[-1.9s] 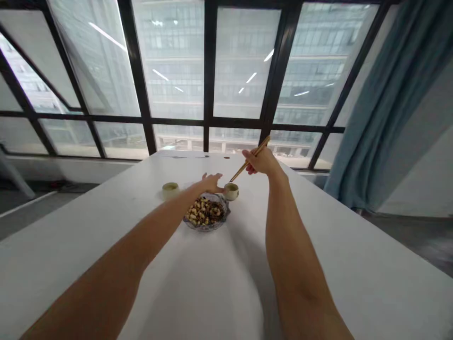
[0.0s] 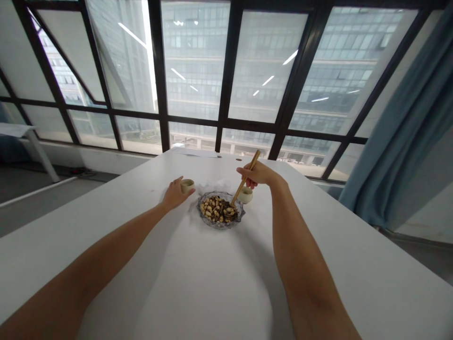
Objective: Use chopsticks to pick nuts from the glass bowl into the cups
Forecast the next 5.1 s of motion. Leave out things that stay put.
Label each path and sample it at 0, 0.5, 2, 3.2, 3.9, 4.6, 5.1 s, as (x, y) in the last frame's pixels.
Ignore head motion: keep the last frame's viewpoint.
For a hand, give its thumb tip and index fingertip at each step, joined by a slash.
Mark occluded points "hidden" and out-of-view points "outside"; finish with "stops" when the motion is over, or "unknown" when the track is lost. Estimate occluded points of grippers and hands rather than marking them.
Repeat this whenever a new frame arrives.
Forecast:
wooden chopsticks: (246, 178) (245, 178) (252, 172) (253, 169) (259, 167) (259, 162) (257, 170)
left hand: (193, 190)/(185, 178) (193, 195)/(186, 181) (193, 195)/(184, 182) (204, 189)/(206, 173) (227, 189)/(225, 175) (230, 190)/(235, 172) (228, 188)/(226, 177)
right hand: (235, 171)/(244, 180) (234, 168)/(243, 179) (241, 161)/(249, 173) (243, 157)/(250, 171) (249, 156)/(255, 168) (248, 153)/(253, 165) (244, 160)/(253, 174)

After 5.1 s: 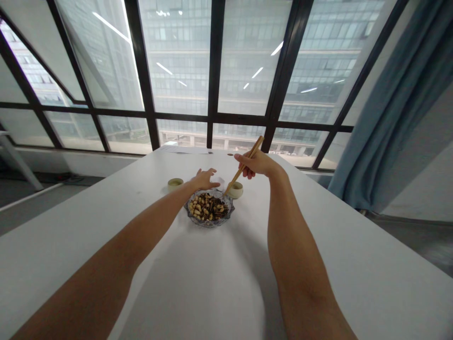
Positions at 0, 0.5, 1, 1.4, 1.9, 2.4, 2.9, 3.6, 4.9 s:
wooden chopsticks: (244, 164) (232, 175) (238, 170) (232, 172) (234, 171) (232, 173) (235, 169) (236, 168) (235, 173)
left hand: (218, 185)/(216, 173) (183, 188)/(177, 176) (181, 190)/(171, 179) (181, 191)/(172, 180) (181, 191)/(171, 181) (182, 191)/(171, 182) (183, 191)/(172, 179) stops
right hand: (231, 154)/(240, 168) (220, 168)/(231, 177) (226, 161)/(235, 172) (221, 164)/(230, 175) (224, 164)/(232, 174) (223, 167)/(230, 176) (225, 163)/(233, 173) (226, 163)/(233, 171) (221, 173)/(233, 177)

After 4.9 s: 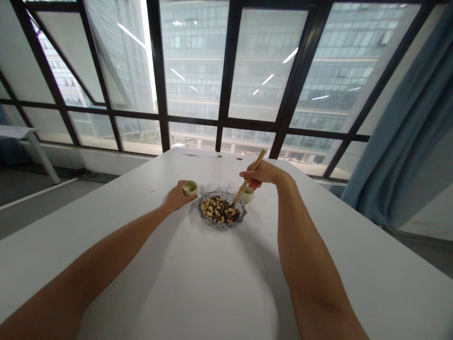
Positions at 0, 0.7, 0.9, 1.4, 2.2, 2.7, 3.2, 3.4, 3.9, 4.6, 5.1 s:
wooden chopsticks: (249, 178) (252, 175) (253, 175) (251, 178) (251, 174) (248, 164) (238, 167) (242, 171) (244, 180) (242, 178) (243, 176)
small clear plastic cup: (207, 188) (207, 188) (207, 188) (207, 188) (211, 179) (210, 181) (210, 181) (208, 183) (208, 188) stops
left hand: (196, 195)/(187, 183) (195, 197)/(190, 180) (195, 193)/(184, 181) (197, 186)/(186, 174) (209, 187)/(215, 174) (211, 188)/(212, 172) (213, 187)/(212, 173) (211, 186)/(208, 176) (197, 189)/(190, 178) (196, 190)/(184, 179) (196, 190)/(185, 179)
right hand: (235, 177)/(247, 181) (239, 174)/(249, 179) (239, 174)/(250, 179) (242, 176)/(249, 182) (241, 173)/(250, 179) (236, 159)/(244, 167) (229, 160)/(236, 171) (232, 161)/(240, 174) (236, 175)/(241, 182) (229, 175)/(238, 184) (228, 174)/(238, 182)

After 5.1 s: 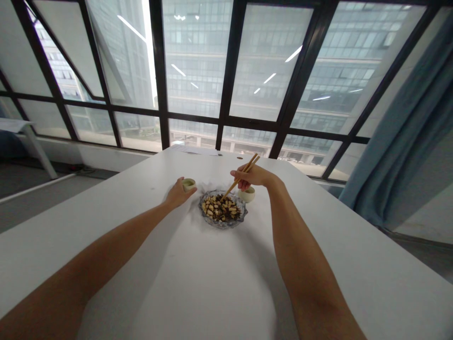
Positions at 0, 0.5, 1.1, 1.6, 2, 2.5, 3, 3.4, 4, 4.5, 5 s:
wooden chopsticks: (242, 176) (240, 179) (242, 176) (246, 173) (244, 175) (247, 172) (246, 173) (252, 173) (254, 171) (258, 169) (264, 162)
small clear plastic cup: (207, 187) (207, 187) (207, 187) (207, 187) (207, 187) (207, 187) (207, 187) (207, 187) (212, 179) hidden hidden
small clear plastic cup: (224, 186) (224, 186) (224, 186) (224, 186) (224, 186) (224, 186) (224, 186) (224, 186) (224, 186) (224, 186) (233, 178)
left hand: (195, 188)/(184, 178) (195, 188)/(184, 178) (195, 188)/(184, 178) (195, 188)/(184, 178) (195, 189)/(183, 181) (193, 194)/(191, 176) (196, 194)/(189, 179) (197, 185)/(185, 176) (209, 187)/(215, 172) (221, 185)/(216, 172) (227, 186)/(236, 171)
right hand: (227, 173)/(237, 181) (228, 175)/(237, 183) (227, 178)/(237, 185) (234, 165)/(242, 178) (233, 167)/(241, 178) (236, 164)/(243, 176) (237, 165)/(244, 176) (244, 164)/(249, 175) (246, 162)/(251, 174) (251, 159)/(255, 171) (256, 152)/(259, 166)

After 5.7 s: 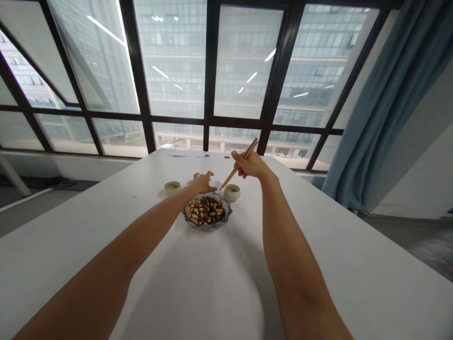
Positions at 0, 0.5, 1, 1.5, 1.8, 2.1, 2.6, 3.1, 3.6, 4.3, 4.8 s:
wooden chopsticks: (239, 164) (229, 175) (226, 174) (227, 172) (229, 169) (230, 169) (228, 176) (231, 163) (229, 167) stops
left hand: (217, 189)/(215, 176) (195, 182)/(194, 176) (183, 190)/(176, 178) (183, 192)/(168, 181) (182, 193)/(170, 181) (183, 193)/(171, 181) (182, 193)/(171, 181) (182, 193)/(172, 181) (183, 195)/(173, 181) (182, 197)/(176, 180) (183, 194)/(172, 182)
right hand: (229, 153)/(235, 169) (219, 165)/(226, 178) (215, 164)/(223, 177) (216, 164)/(224, 176) (218, 159)/(226, 173) (218, 161)/(227, 174) (219, 168)/(226, 179) (218, 154)/(226, 168) (216, 159)/(225, 171) stops

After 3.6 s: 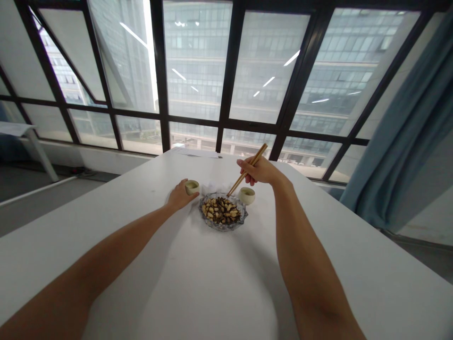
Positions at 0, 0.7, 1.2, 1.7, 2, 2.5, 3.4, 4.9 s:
wooden chopsticks: (247, 170) (246, 172) (247, 171) (248, 172) (249, 170) (240, 168) (237, 176) (238, 168)
small clear plastic cup: (208, 189) (208, 189) (208, 189) (208, 189) (212, 180) (214, 182) (209, 188) (209, 188)
left hand: (197, 193)/(188, 180) (196, 195)/(192, 178) (196, 193)/(187, 180) (211, 187)/(205, 174) (212, 188)/(213, 171) (215, 189)/(217, 172) (199, 186)/(196, 175) (196, 193)/(187, 179)
right hand: (235, 161)/(242, 174) (234, 164)/(242, 176) (234, 163)/(242, 176) (235, 164)/(244, 176) (237, 160)/(244, 173) (230, 159)/(235, 171) (225, 168)/(234, 180) (229, 158)/(233, 171)

